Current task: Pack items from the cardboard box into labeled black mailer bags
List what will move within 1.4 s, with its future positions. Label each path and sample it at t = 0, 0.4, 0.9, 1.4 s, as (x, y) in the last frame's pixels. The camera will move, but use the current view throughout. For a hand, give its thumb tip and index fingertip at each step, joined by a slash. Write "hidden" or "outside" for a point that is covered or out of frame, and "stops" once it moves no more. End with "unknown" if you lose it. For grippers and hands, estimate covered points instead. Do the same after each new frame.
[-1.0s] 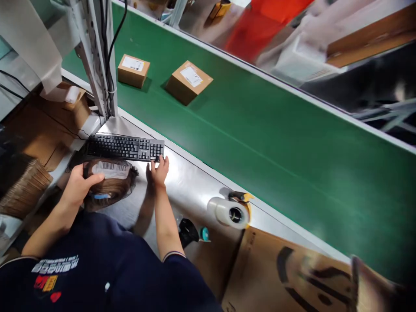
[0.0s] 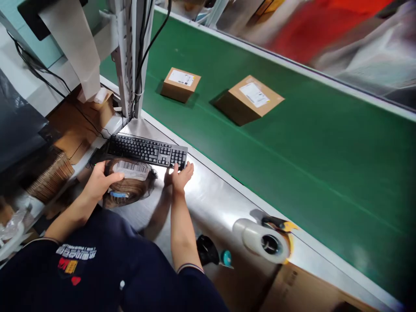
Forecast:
right hand: (176, 164)/(186, 161) (174, 166)/(181, 161) (171, 166)/(175, 162) (177, 166)/(187, 162)

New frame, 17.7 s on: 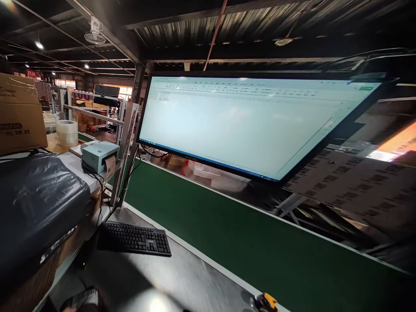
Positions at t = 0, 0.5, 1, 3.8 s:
brown item in clear plastic bag with barcode label: hidden (111, 264) (120, 274) (136, 256)

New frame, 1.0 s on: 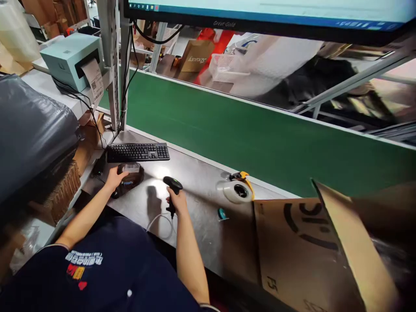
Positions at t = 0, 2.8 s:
brown item in clear plastic bag with barcode label: (131, 174) (139, 162)
black handheld barcode scanner: (173, 186) (202, 214)
left hand: (131, 171)/(127, 169) (135, 156)/(133, 152)
right hand: (167, 187)/(168, 191) (151, 161)/(153, 153)

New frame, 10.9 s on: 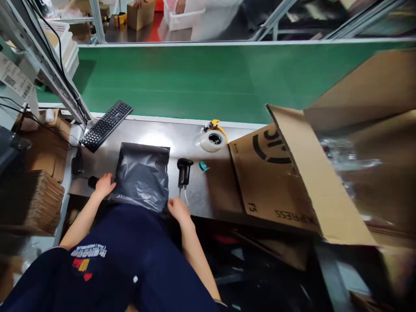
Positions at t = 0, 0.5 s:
black plastic mailer bag: (142, 176) (144, 167)
left hand: (115, 184)/(115, 180) (151, 158)/(153, 148)
right hand: (167, 201)/(168, 204) (154, 179)/(153, 173)

